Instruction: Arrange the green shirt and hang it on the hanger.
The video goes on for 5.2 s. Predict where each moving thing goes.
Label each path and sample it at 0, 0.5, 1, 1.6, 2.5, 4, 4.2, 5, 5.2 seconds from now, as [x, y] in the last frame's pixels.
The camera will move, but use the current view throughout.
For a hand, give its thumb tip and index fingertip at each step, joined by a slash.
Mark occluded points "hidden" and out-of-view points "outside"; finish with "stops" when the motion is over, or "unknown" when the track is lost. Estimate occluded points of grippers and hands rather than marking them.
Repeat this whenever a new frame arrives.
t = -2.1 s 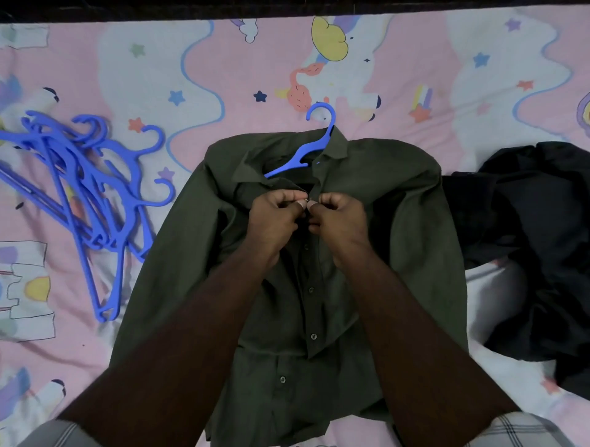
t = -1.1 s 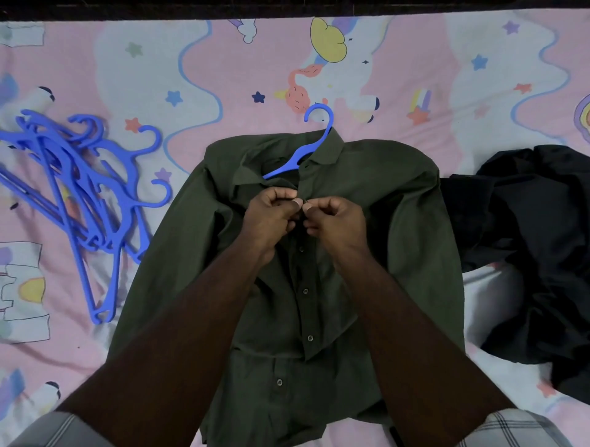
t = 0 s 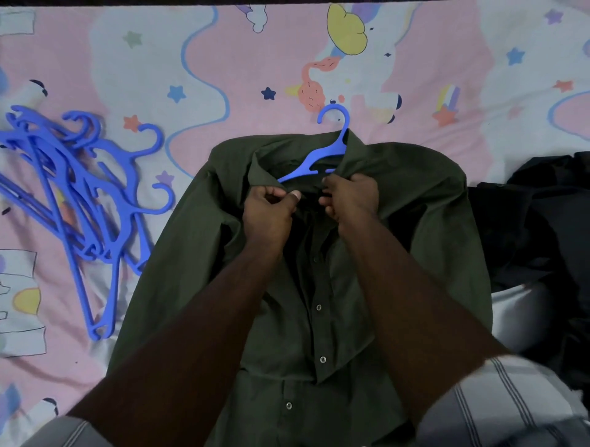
dark green button-up shirt: [313, 295] [316, 299] [316, 305] [315, 307] [315, 309] hidden hidden hidden hidden
blue plastic hanger: [324, 153] [324, 153] [324, 153] [324, 153] [328, 168] hidden hidden hidden hidden
left hand: [296, 191]/[284, 197] [316, 191]/[318, 190] [310, 202]/[313, 200] [297, 204]/[306, 208] [305, 230]/[310, 232] unknown
right hand: [326, 181]/[326, 184] [324, 197]/[326, 202] [318, 214]/[317, 210] [308, 215]/[310, 214] [347, 124]/[349, 103] unknown

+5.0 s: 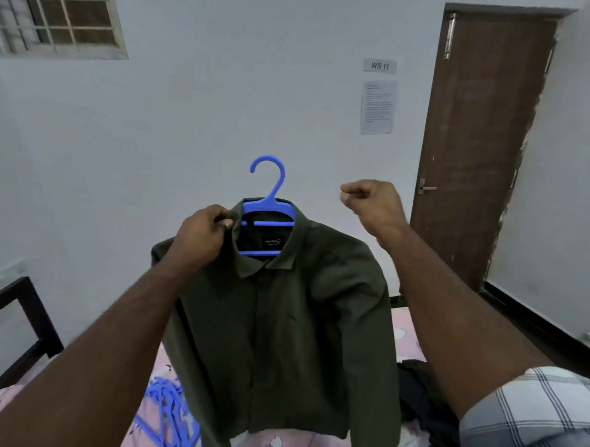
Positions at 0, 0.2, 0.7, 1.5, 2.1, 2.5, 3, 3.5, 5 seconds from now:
dark green button-up shirt: [272, 327] [262, 324] [254, 310] [255, 322] [278, 342] [302, 338] [295, 336] [296, 334] [280, 332]
blue plastic hanger: [268, 206] [260, 198] [229, 191] [236, 196] [278, 216] [303, 207] [307, 211] [288, 220] [284, 213]
left hand: [225, 220]/[230, 222] [217, 211]/[222, 213] [188, 213]/[199, 213] [195, 214]/[203, 216] [236, 231]/[241, 232] [197, 264]/[198, 266] [186, 248]/[190, 254] [256, 248]/[255, 231] [242, 253]/[254, 234]
right hand: [340, 197]/[341, 190] [343, 235]/[347, 228] [343, 219]/[337, 219] [366, 235]/[359, 226] [316, 232]/[309, 230] [339, 225]/[332, 221] [344, 230]/[336, 228] [325, 234]/[317, 231] [255, 248]/[259, 251]

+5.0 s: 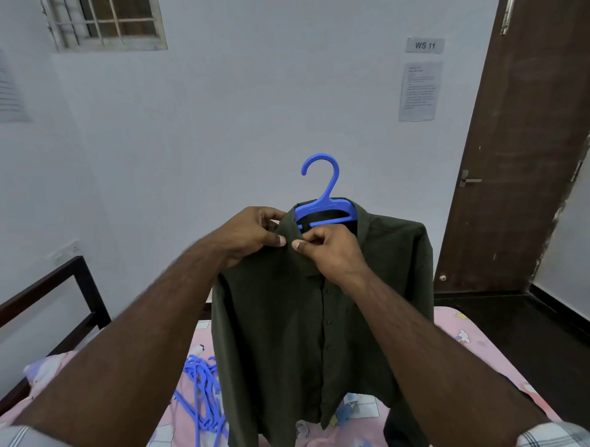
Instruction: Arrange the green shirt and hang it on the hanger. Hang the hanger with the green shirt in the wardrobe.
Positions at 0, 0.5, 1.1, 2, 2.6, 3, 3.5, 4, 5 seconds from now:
dark green button-up shirt: [318, 327] [311, 329] [321, 313] [295, 350] outside outside hidden hidden hidden
blue plastic hanger: [324, 205] [307, 203] [315, 182] [268, 188] [132, 256] outside hidden hidden hidden
left hand: [281, 245]/[293, 226] [271, 231]/[273, 227] [207, 242]/[218, 242] [94, 256]/[110, 242] outside unknown
right hand: [294, 240]/[298, 243] [391, 221]/[388, 212] [413, 223]/[408, 216] [389, 224]/[367, 215] [344, 253]/[312, 232] [268, 328]/[235, 308] outside unknown

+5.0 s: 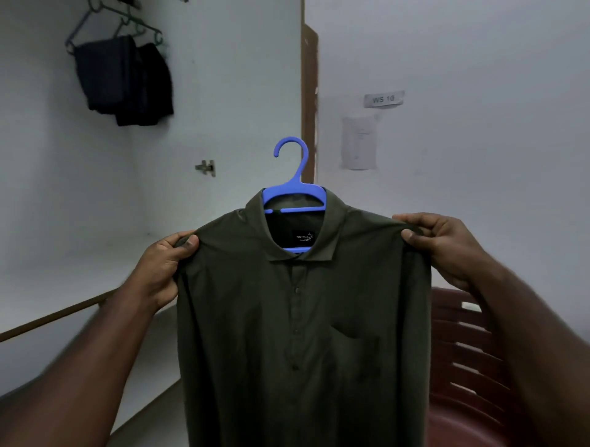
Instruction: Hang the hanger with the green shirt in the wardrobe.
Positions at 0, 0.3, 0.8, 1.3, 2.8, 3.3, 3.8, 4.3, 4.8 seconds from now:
dark green button-up shirt: [302, 336] [263, 310] [205, 280] [156, 256] [89, 156] [85, 132] [88, 107] [97, 100] [97, 131]
blue plastic hanger: [295, 188] [245, 172] [180, 152] [128, 135] [67, 46] [62, 24] outside outside outside
left hand: [197, 239]/[206, 235] [153, 226]/[161, 223] [84, 202]/[91, 198] [23, 174]/[34, 174] outside outside [21, 42]/[6, 23] [58, 60]/[52, 45] [66, 97]/[62, 82]
right hand: [407, 237]/[394, 220] [349, 210]/[342, 196] [257, 179]/[258, 171] [194, 163]/[198, 155] [124, 89]/[118, 80] [121, 69]/[115, 60] [122, 33]/[118, 26] [106, 12]/[110, 9] [116, 55]/[130, 51]

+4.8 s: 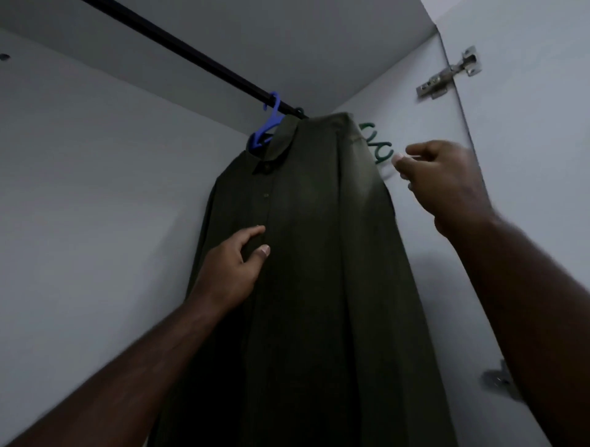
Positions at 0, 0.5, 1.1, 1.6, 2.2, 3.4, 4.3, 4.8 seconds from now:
dark green button-up shirt: [295, 290] [295, 290] [343, 321] [393, 339] [491, 379] [324, 422] [310, 321] [296, 303]
left hand: [265, 245]/[262, 221] [312, 365]/[308, 333] outside outside unknown
right hand: [391, 152]/[403, 147] [465, 347]/[455, 341] outside outside unknown

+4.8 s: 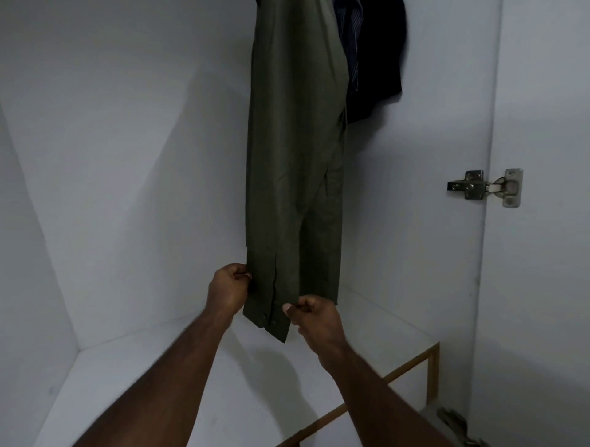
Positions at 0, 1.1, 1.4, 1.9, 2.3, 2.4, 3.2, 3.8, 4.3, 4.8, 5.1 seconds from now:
dark green button-up shirt: [295, 134] [297, 130] [297, 126] [298, 131] [301, 130] [303, 130] [289, 120] [297, 123] [300, 125] [296, 128] [285, 126]
left hand: [246, 277]/[253, 272] [290, 265]/[291, 264] [293, 258]/[294, 256] [305, 259]/[306, 258] [340, 262]/[340, 262] [346, 261]/[346, 261] [262, 231]/[262, 227] [208, 227]/[197, 223] [224, 235]/[214, 230] [206, 235]/[205, 239] [190, 241]/[196, 241]
right hand: [284, 308]/[289, 315] [325, 290]/[330, 299] [333, 281]/[346, 284] [353, 274]/[355, 267] [399, 268]/[402, 263] [408, 265]/[411, 260] [344, 236]/[343, 226] [241, 226]/[239, 221] [231, 229]/[228, 224] [221, 237]/[220, 232] [200, 232]/[198, 235]

